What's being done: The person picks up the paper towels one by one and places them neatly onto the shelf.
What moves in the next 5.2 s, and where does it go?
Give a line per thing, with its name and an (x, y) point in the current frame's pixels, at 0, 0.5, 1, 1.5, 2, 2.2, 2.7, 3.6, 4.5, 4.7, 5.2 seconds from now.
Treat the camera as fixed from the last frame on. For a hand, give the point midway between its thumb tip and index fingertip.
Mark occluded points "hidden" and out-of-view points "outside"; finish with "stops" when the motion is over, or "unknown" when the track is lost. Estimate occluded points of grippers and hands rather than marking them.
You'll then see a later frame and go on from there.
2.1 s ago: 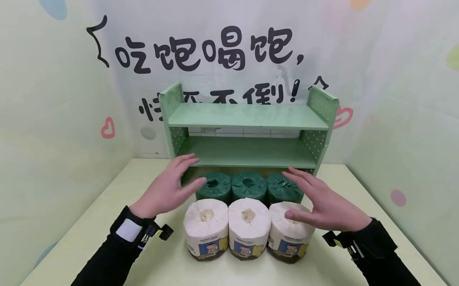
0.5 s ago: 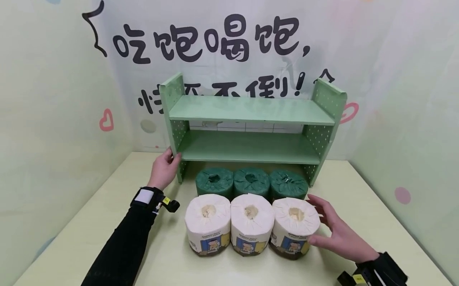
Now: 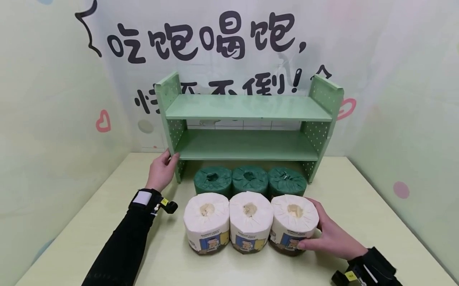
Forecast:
white wrapped paper roll: (293, 225) (293, 225) (294, 225) (296, 225) (300, 225) (302, 224) (306, 212) (294, 163) (292, 147) (291, 145) (289, 143)
right hand: (292, 219) (290, 219) (291, 219) (293, 219) (298, 218) (301, 216) (307, 205) (295, 157) (292, 140) stops

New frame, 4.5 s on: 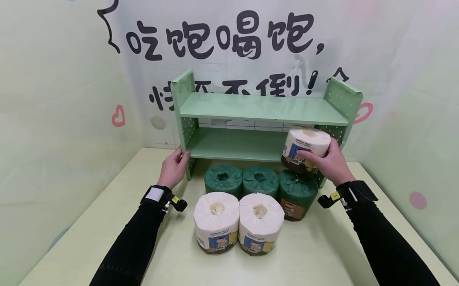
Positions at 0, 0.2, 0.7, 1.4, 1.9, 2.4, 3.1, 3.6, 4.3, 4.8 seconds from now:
white wrapped paper roll: (305, 150) (304, 148) (302, 146) (304, 142) stops
right hand: (305, 143) (304, 142) (304, 141) (307, 135) (308, 135) (308, 135) (309, 149) (306, 161) (289, 187) (272, 209)

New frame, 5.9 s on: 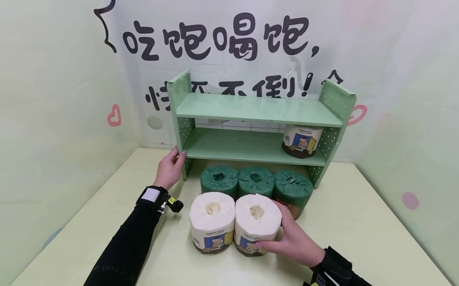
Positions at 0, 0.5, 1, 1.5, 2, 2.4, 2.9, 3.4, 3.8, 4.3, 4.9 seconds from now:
white wrapped paper roll: (257, 225) (257, 227) (257, 228) (258, 229) (260, 230) (261, 230) (263, 230) (266, 228) (269, 222) (270, 210) (272, 176)
right hand: (255, 220) (255, 223) (254, 225) (255, 226) (256, 226) (257, 226) (259, 225) (262, 222) (266, 216) (268, 205) (268, 173)

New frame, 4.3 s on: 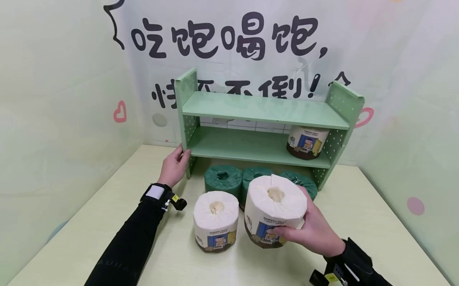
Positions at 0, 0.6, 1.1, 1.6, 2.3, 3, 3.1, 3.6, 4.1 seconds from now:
white wrapped paper roll: (274, 211) (277, 177) (275, 159) (273, 149) (272, 145) (269, 141) stops
right hand: (271, 206) (273, 174) (271, 152) (271, 142) (272, 142) (271, 135) stops

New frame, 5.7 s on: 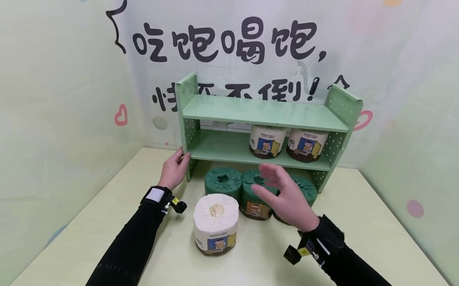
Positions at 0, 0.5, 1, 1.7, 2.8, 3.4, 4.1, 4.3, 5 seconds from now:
right hand: (251, 175) (229, 204) (225, 211) (222, 218) (220, 221) (218, 224) (218, 224) (218, 224) (222, 219)

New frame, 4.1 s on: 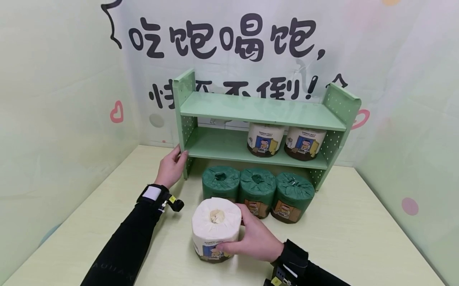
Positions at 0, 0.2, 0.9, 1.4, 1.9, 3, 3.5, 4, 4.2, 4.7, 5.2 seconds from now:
white wrapped paper roll: (216, 230) (216, 231) (220, 226) (220, 214) (226, 188) (231, 151) (229, 146) (226, 142) (226, 141) (224, 139) (223, 138)
right hand: (216, 223) (216, 223) (220, 218) (221, 206) (226, 182) (231, 143) (232, 140) (231, 138) (231, 136) (228, 133) (226, 133)

